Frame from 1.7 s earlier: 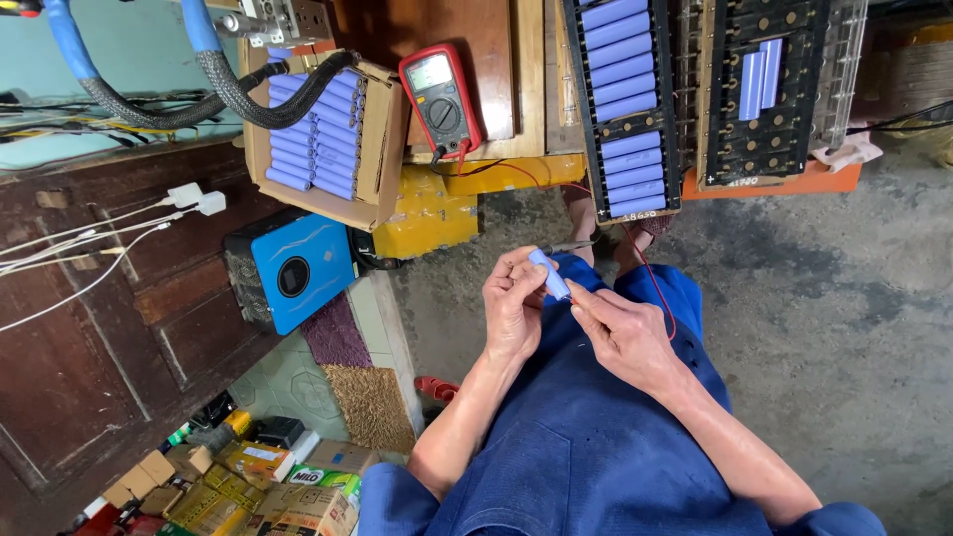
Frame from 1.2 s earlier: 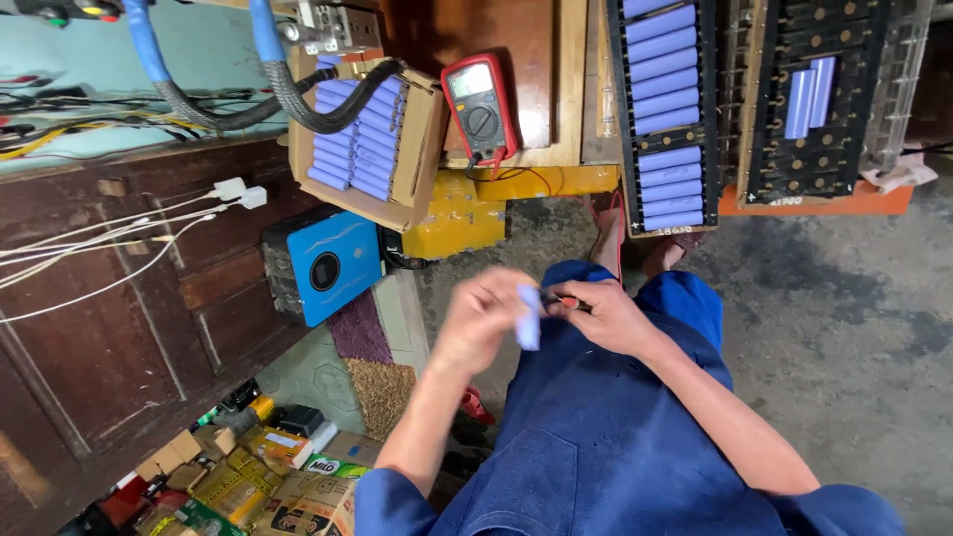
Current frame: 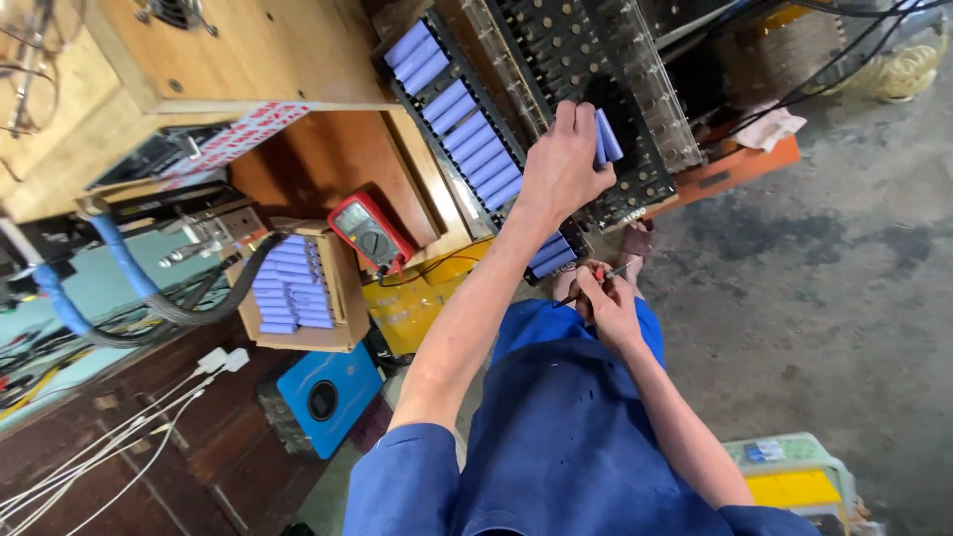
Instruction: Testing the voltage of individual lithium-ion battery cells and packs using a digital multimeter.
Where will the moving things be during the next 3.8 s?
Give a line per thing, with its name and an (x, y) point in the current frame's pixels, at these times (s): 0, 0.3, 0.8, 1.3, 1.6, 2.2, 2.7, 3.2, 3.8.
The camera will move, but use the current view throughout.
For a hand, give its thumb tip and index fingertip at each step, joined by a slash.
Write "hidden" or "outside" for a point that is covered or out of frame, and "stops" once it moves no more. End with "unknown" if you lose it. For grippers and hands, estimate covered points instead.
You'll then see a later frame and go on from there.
purple battery cell: (597, 146) (585, 148) (576, 152) (491, 100) (435, 66) (433, 70) hidden hidden hidden
red multimeter probe: (599, 277) (593, 269) (592, 269) (592, 270) (592, 268) (593, 271) (612, 323) (516, 280) (504, 157)
black multimeter probe: (612, 274) (599, 273) (603, 268) (603, 269) (606, 266) (604, 271) (597, 308) (488, 256) (420, 165)
left hand: (606, 159)/(587, 123) (558, 122)/(566, 100) (558, 153)/(564, 140) (433, 80)/(463, 56) (403, 126)/(459, 57) (406, 118)/(439, 69) (480, 217)/(486, 200) (489, 267)/(504, 261) (425, 177)/(436, 181)
right hand: (582, 265)/(577, 294) (574, 258)/(563, 284) (573, 262)/(566, 278) (574, 260)/(568, 282) (573, 261)/(566, 280) (574, 262)/(566, 282) (581, 317)/(581, 303) (482, 284)/(506, 315) (506, 169)/(493, 160)

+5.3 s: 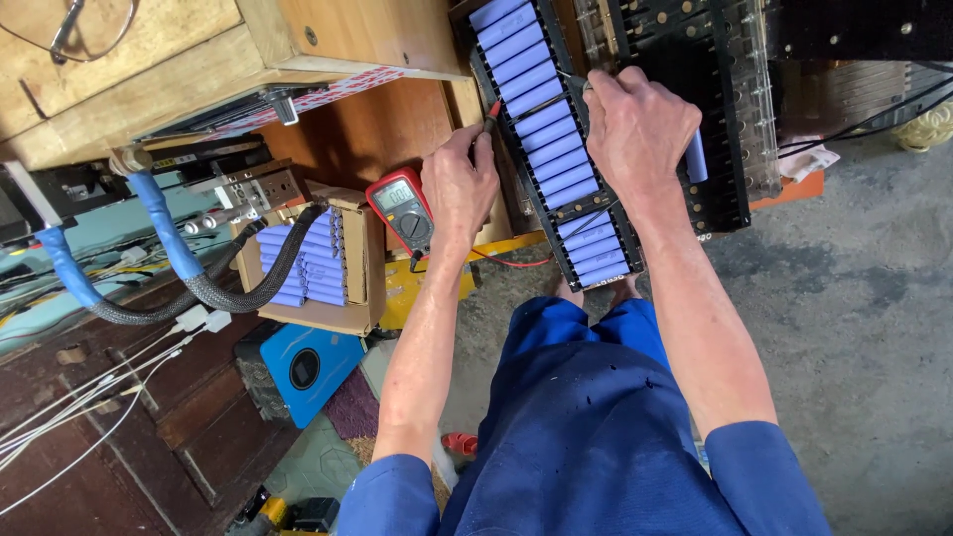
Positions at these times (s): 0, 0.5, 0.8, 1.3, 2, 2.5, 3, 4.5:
purple battery cell: (533, 98) (533, 98) (533, 98) (533, 98) (533, 98) (533, 98) (533, 98) (537, 78)
red multimeter probe: (488, 122) (490, 120) (492, 119) (493, 145) (497, 139) (502, 133) (500, 134) (657, 284)
black multimeter probe: (584, 83) (580, 77) (583, 77) (587, 93) (586, 98) (585, 96) (583, 98) (625, 295)
left hand: (479, 137)/(484, 126) (480, 137)/(488, 131) (484, 137)/(489, 126) (486, 157)/(491, 151) (489, 155)/(498, 148) (495, 150)/(505, 160) (492, 154)/(502, 169) (497, 155)/(553, 98)
right hand: (588, 88)/(592, 78) (586, 81)/(590, 70) (592, 82)/(597, 74) (600, 94)/(600, 85) (590, 98)/(595, 94) (595, 97)/(598, 95) (592, 106)/(598, 96) (626, 310)/(611, 306)

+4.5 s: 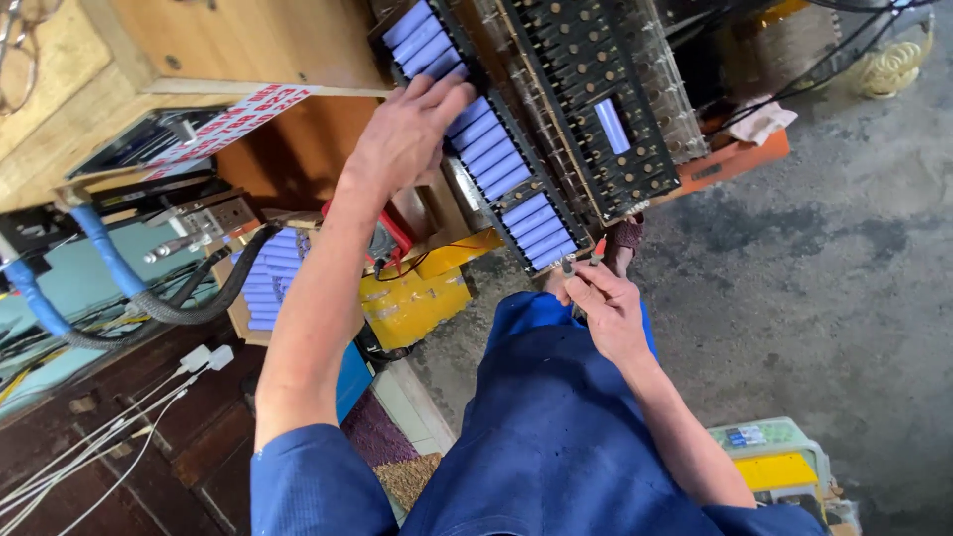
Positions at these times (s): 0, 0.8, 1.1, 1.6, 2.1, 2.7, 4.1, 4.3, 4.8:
purple battery cell: (451, 82) (506, 359) (497, 369) (488, 372) (447, 348) (463, 345) (347, 345) (284, 296) hidden
red multimeter probe: (597, 255) (532, 301) (526, 315) (519, 331) (516, 354) (492, 367) (482, 340) (506, 330) (591, 304)
black multimeter probe: (570, 270) (512, 310) (504, 324) (499, 332) (470, 327) (475, 337) (474, 343) (490, 331) (580, 314)
left hand: (432, 157)/(467, 97) (506, 355)/(499, 322) (495, 363)/(494, 336) (478, 362)/(482, 339) (434, 342)/(436, 330) (452, 337)/(449, 328) (343, 337)/(343, 332) (284, 297)/(272, 298) (546, 197)/(529, 168)
right hand: (572, 283)/(560, 282) (523, 312)/(514, 298) (517, 323)/(506, 318) (511, 327)/(498, 314) (519, 355)/(514, 341) (501, 370)/(477, 351) (478, 353)/(478, 354) (495, 341)/(500, 346) (572, 312)/(573, 323)

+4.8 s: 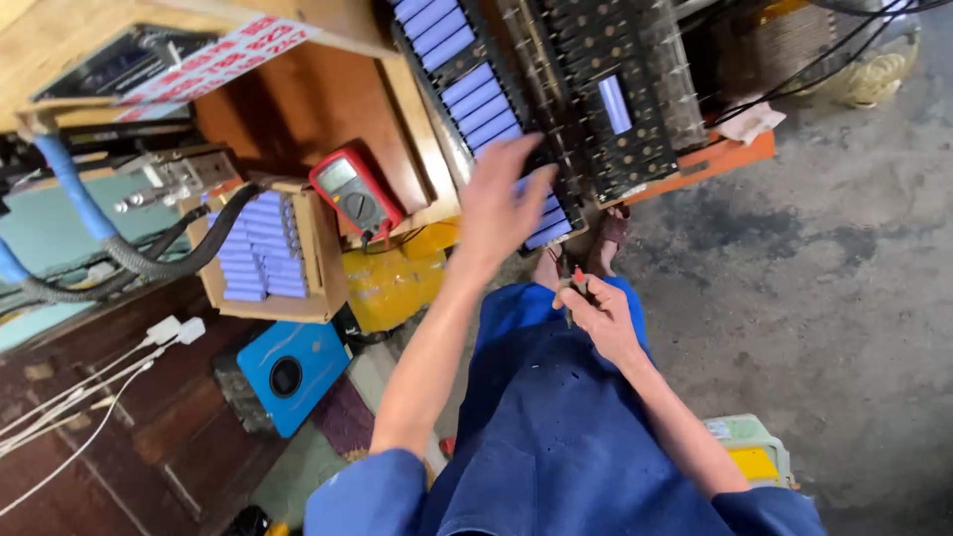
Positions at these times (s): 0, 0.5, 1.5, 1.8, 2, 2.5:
purple battery cell: (615, 104) (608, 97) (460, 70) (456, 61) hidden hidden
red multimeter probe: (582, 283) (624, 266) (591, 242) (591, 244) (587, 243) (582, 249)
black multimeter probe: (570, 292) (617, 260) (581, 246) (582, 242) (577, 242) (572, 250)
left hand: (546, 166)/(532, 134) (610, 129)/(608, 66) (417, 107)/(481, 50) (426, 102)/(480, 55) (461, 13)/outside (499, 12)/outside
right hand: (563, 290)/(563, 301) (609, 272)/(600, 272) (575, 239)/(570, 234) (574, 237)/(566, 244) (565, 238)/(561, 254) (554, 239)/(552, 254)

